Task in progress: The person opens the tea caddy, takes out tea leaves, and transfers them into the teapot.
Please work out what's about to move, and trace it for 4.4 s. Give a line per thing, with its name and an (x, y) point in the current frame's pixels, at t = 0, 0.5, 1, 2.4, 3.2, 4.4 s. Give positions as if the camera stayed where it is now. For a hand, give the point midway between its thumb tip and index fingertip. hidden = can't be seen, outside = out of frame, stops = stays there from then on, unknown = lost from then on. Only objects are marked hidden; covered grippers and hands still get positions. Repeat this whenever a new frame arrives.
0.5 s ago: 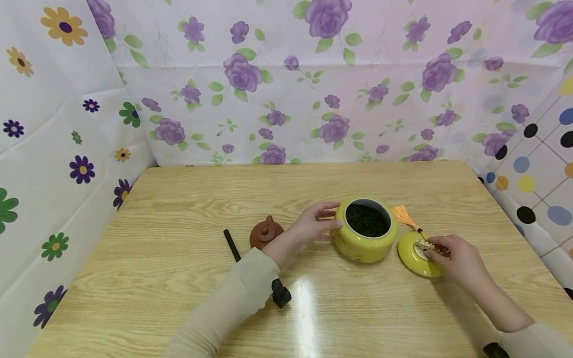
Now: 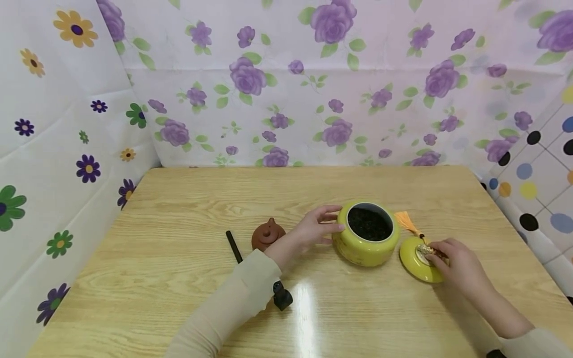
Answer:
yellow tea caddy lid with orange tassel: (422, 259) (425, 246) (422, 232) (372, 213) (366, 220) (365, 221)
right hand: (421, 250) (426, 237) (423, 224) (374, 204) (367, 211) (367, 213)

